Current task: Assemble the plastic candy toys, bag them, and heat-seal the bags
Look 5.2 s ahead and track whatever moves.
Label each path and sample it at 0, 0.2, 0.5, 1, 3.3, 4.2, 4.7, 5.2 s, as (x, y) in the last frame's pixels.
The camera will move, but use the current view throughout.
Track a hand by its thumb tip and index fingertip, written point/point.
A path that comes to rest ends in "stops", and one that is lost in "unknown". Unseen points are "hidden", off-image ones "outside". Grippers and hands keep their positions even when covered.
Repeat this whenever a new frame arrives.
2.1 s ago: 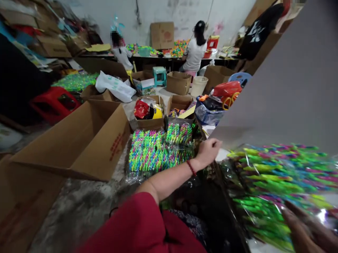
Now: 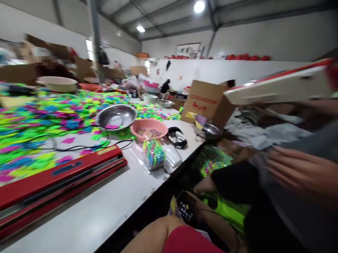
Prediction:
clear bag of colorful candy toys: hidden hidden hidden (71, 251) (92, 223) (92, 213) (88, 182) (85, 192)
red heat sealer: (61, 186) (61, 186) (61, 186) (61, 186) (61, 186) (66, 174) (66, 176) (65, 179)

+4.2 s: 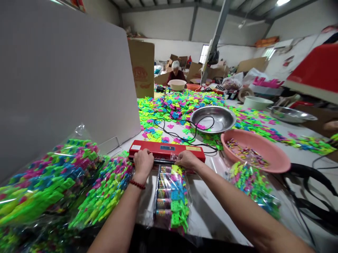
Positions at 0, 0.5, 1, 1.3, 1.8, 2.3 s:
clear bag of colorful candy toys: (172, 197) (177, 169) (174, 177) (171, 199) (172, 198) (170, 217)
right hand: (176, 166)/(178, 167) (174, 168)/(179, 163) (176, 166)/(180, 161) (179, 151)/(180, 142) (216, 185)/(215, 182) (183, 218)/(183, 224)

